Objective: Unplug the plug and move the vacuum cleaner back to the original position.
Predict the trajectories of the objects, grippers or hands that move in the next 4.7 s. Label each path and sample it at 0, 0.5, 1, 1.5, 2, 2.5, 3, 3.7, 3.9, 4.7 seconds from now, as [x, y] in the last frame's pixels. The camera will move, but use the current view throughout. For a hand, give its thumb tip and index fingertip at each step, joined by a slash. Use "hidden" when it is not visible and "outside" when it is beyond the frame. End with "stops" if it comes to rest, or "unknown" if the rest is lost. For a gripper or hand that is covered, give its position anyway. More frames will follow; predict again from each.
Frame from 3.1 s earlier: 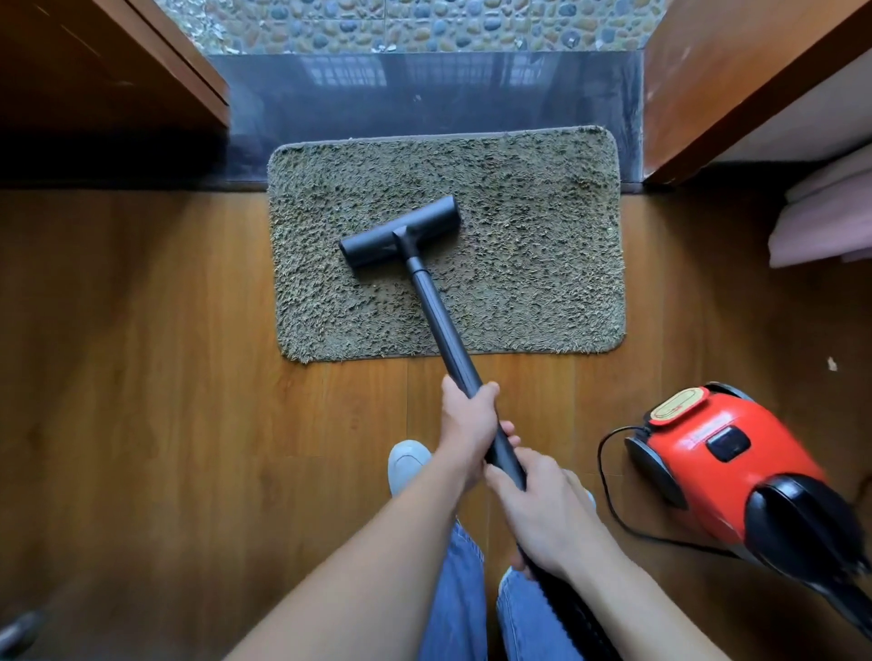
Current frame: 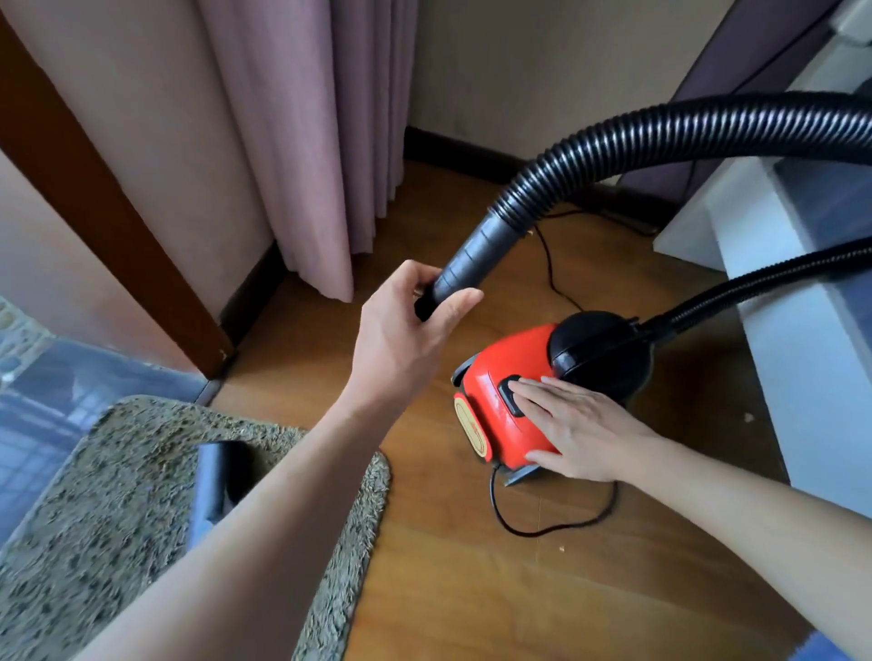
black vacuum wand with hose and floor nozzle: [443, 286] [462, 265] [482, 243] [633, 129] outside outside outside outside outside outside

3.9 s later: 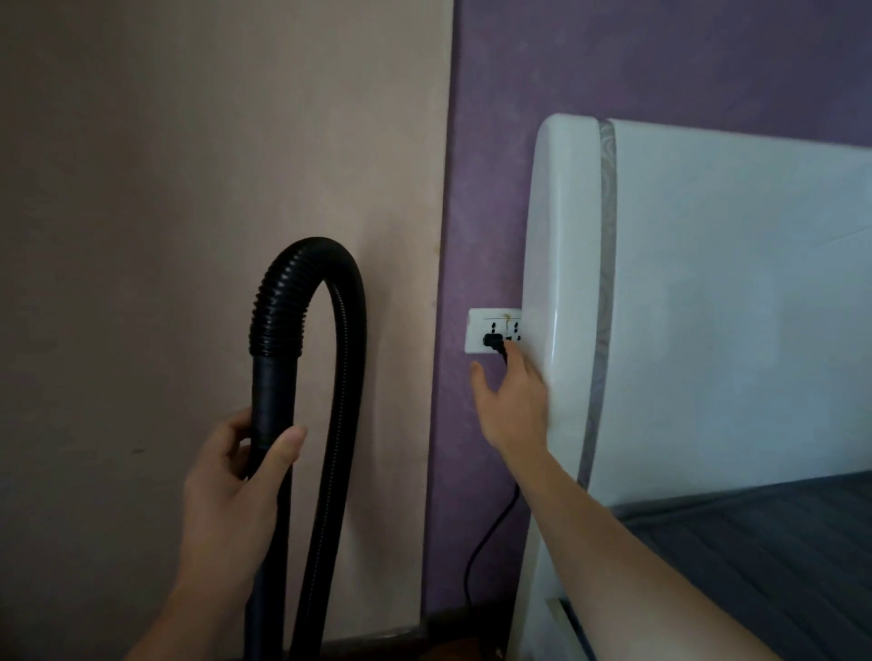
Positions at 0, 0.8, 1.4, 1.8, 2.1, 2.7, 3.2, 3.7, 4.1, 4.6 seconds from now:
black vacuum wand with hose and floor nozzle: [271, 470] [189, 509] [140, 592] outside outside outside outside outside hidden hidden
black power plug with cord: [495, 342] [496, 343] [473, 425] outside outside outside outside outside outside hidden
left hand: [297, 427]/[286, 420] [208, 478]/[192, 461] [176, 508]/[153, 513] outside outside outside outside outside unknown
right hand: [477, 364]/[503, 341] [495, 347]/[505, 346] [464, 430]/[477, 431] outside outside outside outside outside outside unknown

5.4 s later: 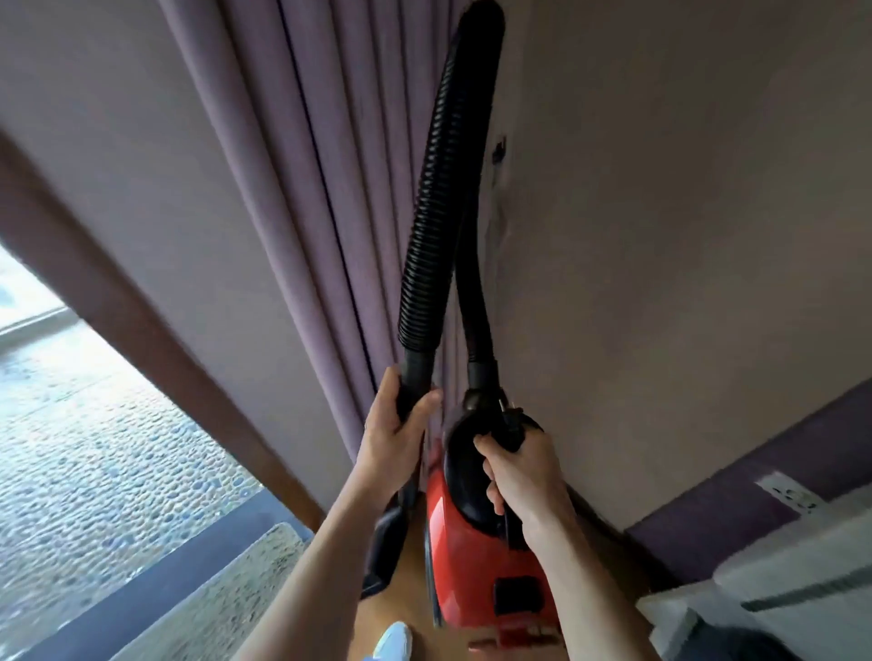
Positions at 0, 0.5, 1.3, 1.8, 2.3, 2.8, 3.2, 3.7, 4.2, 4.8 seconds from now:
red canister vacuum cleaner: [495, 529] [401, 597] outside outside hidden hidden hidden hidden hidden hidden
black vacuum wand with hose and floor nozzle: [411, 409] [245, 616] hidden hidden hidden hidden hidden hidden hidden hidden
black power plug with cord: [512, 425] [376, 496] outside hidden hidden hidden hidden hidden hidden hidden
left hand: [433, 393]/[427, 390] [280, 585]/[269, 573] unknown
right hand: [481, 443]/[487, 457] [348, 522]/[370, 548] outside unknown

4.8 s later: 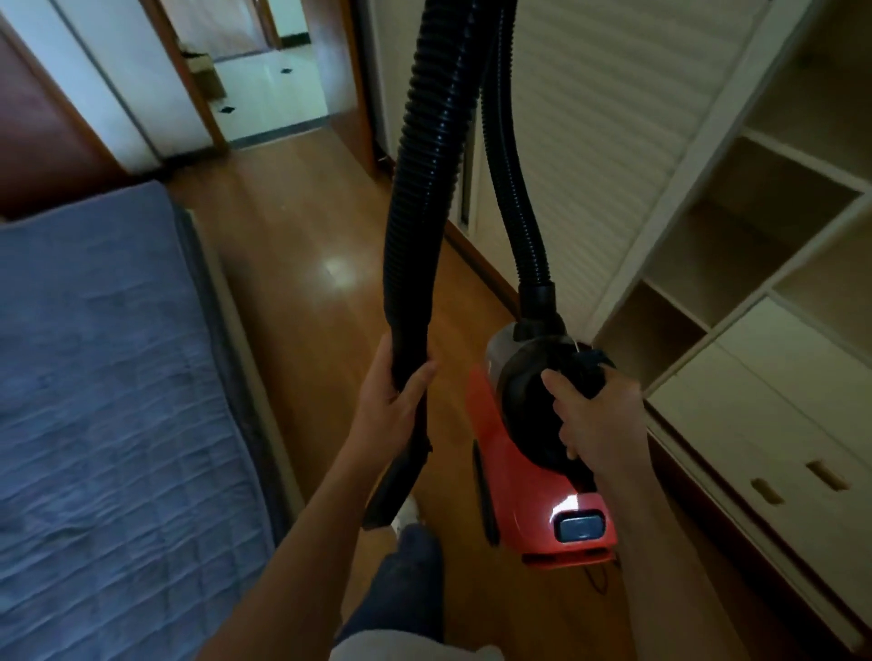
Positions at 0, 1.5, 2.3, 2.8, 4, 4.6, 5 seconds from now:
red canister vacuum cleaner: [545, 457] [307, 91] [257, 50] [220, 29] [126, 2] outside outside
black vacuum wand with hose and floor nozzle: [409, 382] [235, 94] [182, 41] [152, 19] outside outside outside
black power plug with cord: [586, 368] [304, 54] [253, 20] outside outside outside outside
left hand: [433, 365]/[430, 349] [243, 79]/[238, 81] [188, 29]/[188, 35] [158, 11]/[156, 11] outside outside outside
right hand: [547, 373]/[555, 387] [293, 67]/[302, 68] [247, 32]/[251, 31] [212, 10]/[216, 10] outside outside outside

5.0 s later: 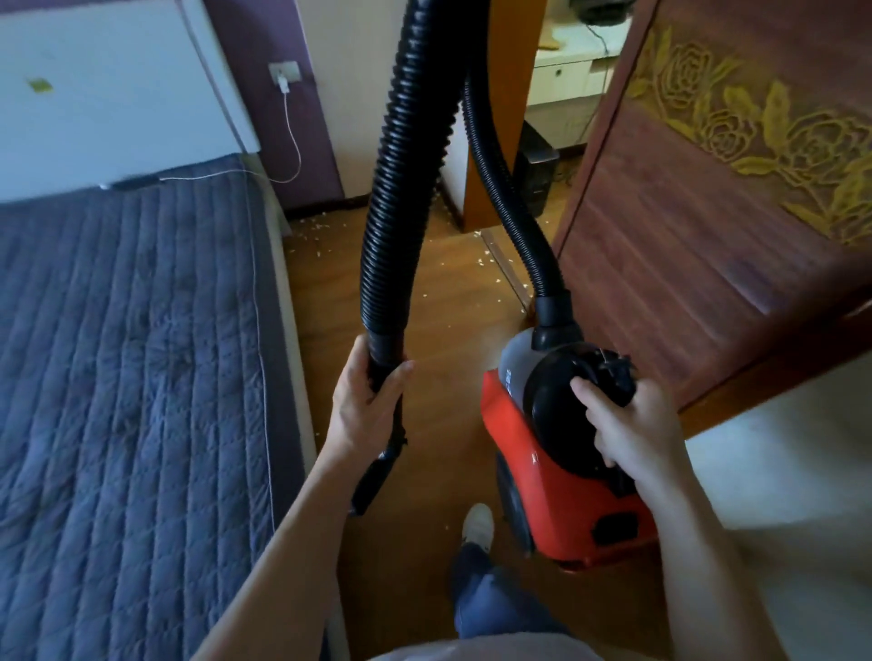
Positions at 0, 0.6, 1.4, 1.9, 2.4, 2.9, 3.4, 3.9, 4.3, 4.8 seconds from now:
red canister vacuum cleaner: [567, 461] [507, 256] [382, 116] [364, 82] [352, 48] [344, 58] [357, 98] [373, 169] [376, 199] [374, 207]
black vacuum wand with hose and floor nozzle: [386, 382] [364, 209] [285, 89] [277, 61] [273, 28] [266, 38] [283, 66] [323, 133] [335, 154] [337, 159]
black power plug with cord: [617, 375] [520, 190] [392, 65] [369, 40] [350, 17] [345, 24] [361, 66] [373, 145] [377, 178] [373, 185]
left hand: [410, 362]/[402, 354] [378, 198]/[374, 193] [296, 80]/[293, 78] [287, 54]/[283, 53] [277, 24]/[274, 19] [270, 33]/[269, 32] [288, 63]/[284, 59] [326, 131]/[323, 126] [337, 150]/[332, 145] [341, 155]/[333, 151]
right hand: [576, 379]/[599, 418] [496, 207]/[512, 212] [379, 79]/[387, 82] [357, 52]/[365, 53] [341, 27]/[348, 27] [336, 34]/[343, 35] [351, 74]/[355, 79] [366, 149]/[370, 154] [371, 181]/[374, 185] [367, 189]/[370, 193]

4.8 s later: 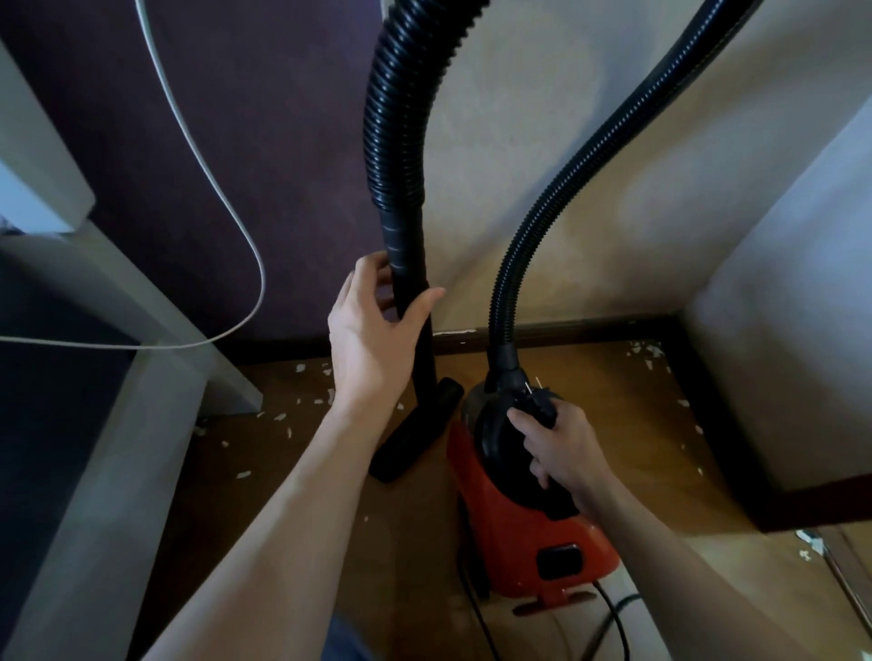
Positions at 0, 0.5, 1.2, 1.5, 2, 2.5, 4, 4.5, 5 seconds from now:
red canister vacuum cleaner: [526, 497] [552, 512] [515, 469] [514, 462] [511, 454] [507, 441] stops
black vacuum wand with hose and floor nozzle: [414, 307] [452, 297] [438, 281] [450, 293] [447, 280] [464, 297] [458, 279] [459, 289] [464, 306]
black power plug with cord: [540, 403] [563, 412] [522, 389] [527, 376] [525, 364] [525, 352] [520, 343] [520, 352] [517, 344]
left hand: [437, 289]/[403, 262] [458, 269]/[452, 253] [449, 261]/[425, 245] [472, 284]/[443, 248] [465, 273]/[452, 241] [482, 305]/[457, 264] [474, 286]/[464, 260] [476, 297]/[458, 272] [487, 315]/[468, 288]
right hand: [511, 413]/[524, 434] [532, 424]/[540, 441] [498, 400]/[505, 413] [498, 388]/[504, 401] [495, 379]/[502, 391] [494, 365]/[505, 362] [497, 365]/[535, 334] [506, 374]/[533, 340] [493, 363]/[523, 337]

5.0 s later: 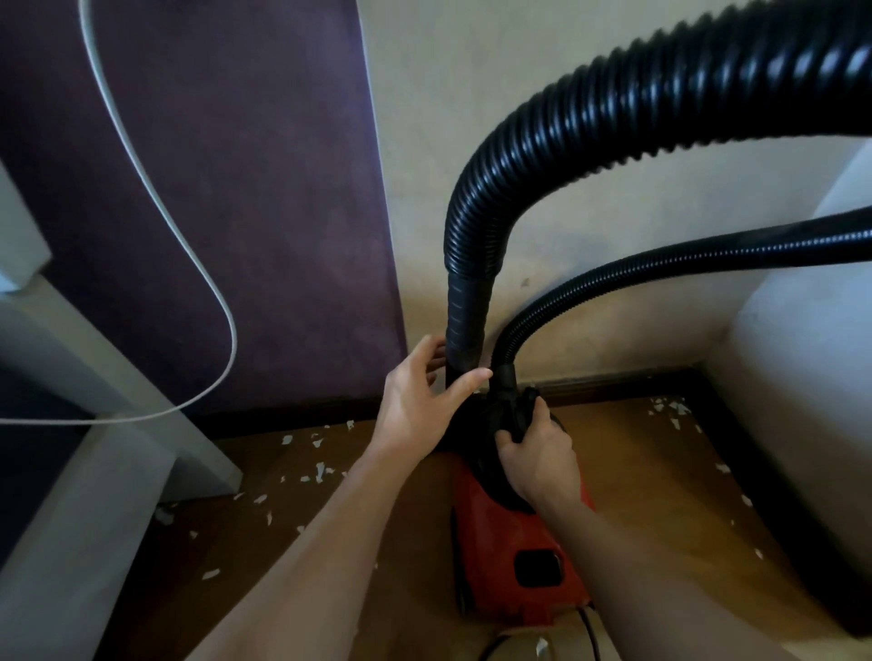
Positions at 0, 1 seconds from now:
black vacuum wand with hose and floor nozzle: [463, 361] [441, 433]
left hand: [490, 370]/[467, 341] [474, 437]/[470, 418]
right hand: [501, 428]/[533, 396] [515, 465]/[526, 452]

